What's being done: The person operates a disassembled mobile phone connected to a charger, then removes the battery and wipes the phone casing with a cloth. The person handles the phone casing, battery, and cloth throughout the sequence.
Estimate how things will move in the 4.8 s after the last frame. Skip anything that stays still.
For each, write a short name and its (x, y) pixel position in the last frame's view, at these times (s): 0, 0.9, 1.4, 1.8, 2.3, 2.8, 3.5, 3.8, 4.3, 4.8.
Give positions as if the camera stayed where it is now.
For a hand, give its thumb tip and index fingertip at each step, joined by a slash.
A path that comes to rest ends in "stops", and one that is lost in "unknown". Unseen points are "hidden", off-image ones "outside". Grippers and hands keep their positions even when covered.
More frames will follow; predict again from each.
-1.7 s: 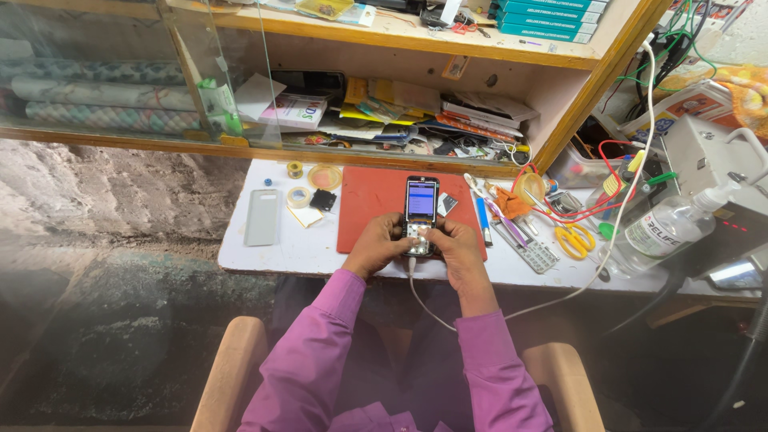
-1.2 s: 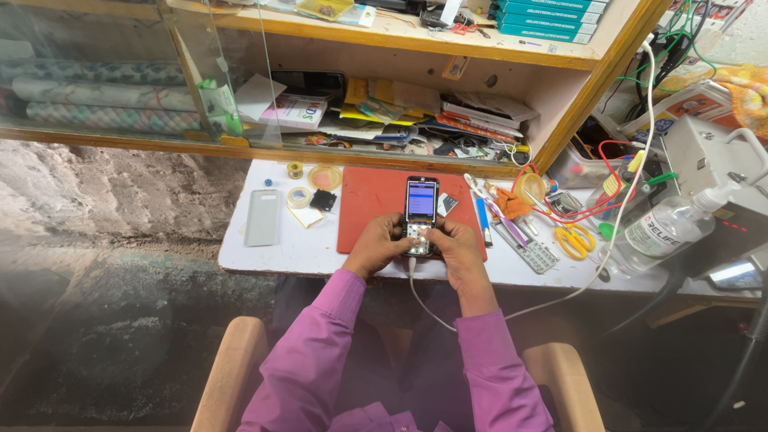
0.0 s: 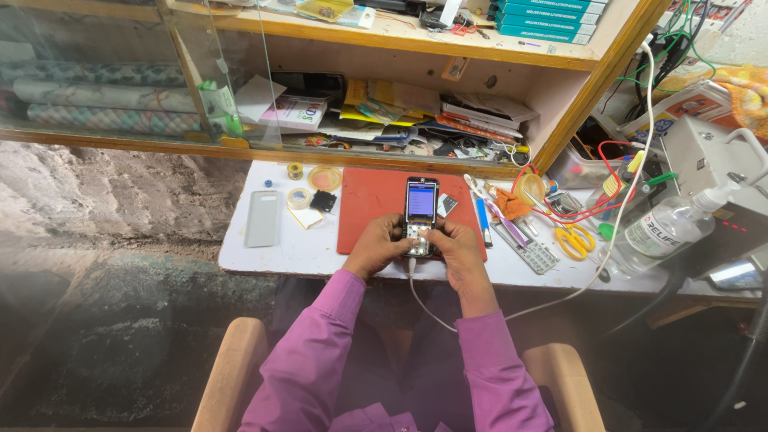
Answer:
disassembled keypad phone: (420, 218) (420, 217) (418, 217) (419, 216) (417, 214) (410, 210) (406, 206) stops
left hand: (416, 240)/(418, 226) (415, 241)/(418, 227) (415, 240)/(418, 224) (415, 240)/(417, 225) (415, 237)/(417, 223) (411, 232)/(412, 219) (407, 229)/(407, 218) stops
right hand: (425, 233)/(422, 224) (425, 232)/(422, 223) (431, 240)/(421, 223) (429, 238)/(422, 223) (431, 235)/(425, 223) (422, 250)/(415, 251) (409, 245)/(406, 253) (409, 244)/(406, 250) (409, 244)/(405, 252) (469, 255)/(462, 256)

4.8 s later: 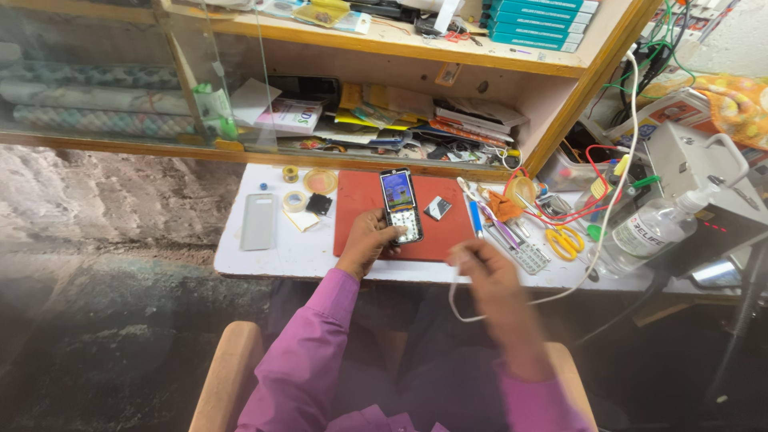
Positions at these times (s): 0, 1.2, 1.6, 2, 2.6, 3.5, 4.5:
disassembled keypad phone: (401, 208) (409, 223) (404, 224) (405, 221) (390, 240) (402, 209) (419, 217)
white charging cable: (594, 258) (601, 148) stops
black phone battery: hidden hidden hidden hidden (383, 254) (417, 243) (502, 182)
left hand: (403, 229)/(402, 222) (407, 244)/(409, 233) (400, 228)/(381, 208) (420, 223)/(387, 221) (384, 220)/(409, 223) (416, 198)/(393, 204) (440, 211)/(406, 202)
right hand: (463, 258)/(455, 259) (408, 230)/(406, 220) (405, 234)/(407, 217) (398, 248)/(403, 228) (417, 229)/(407, 215) (441, 226)/(412, 211) (486, 192)/(493, 171)

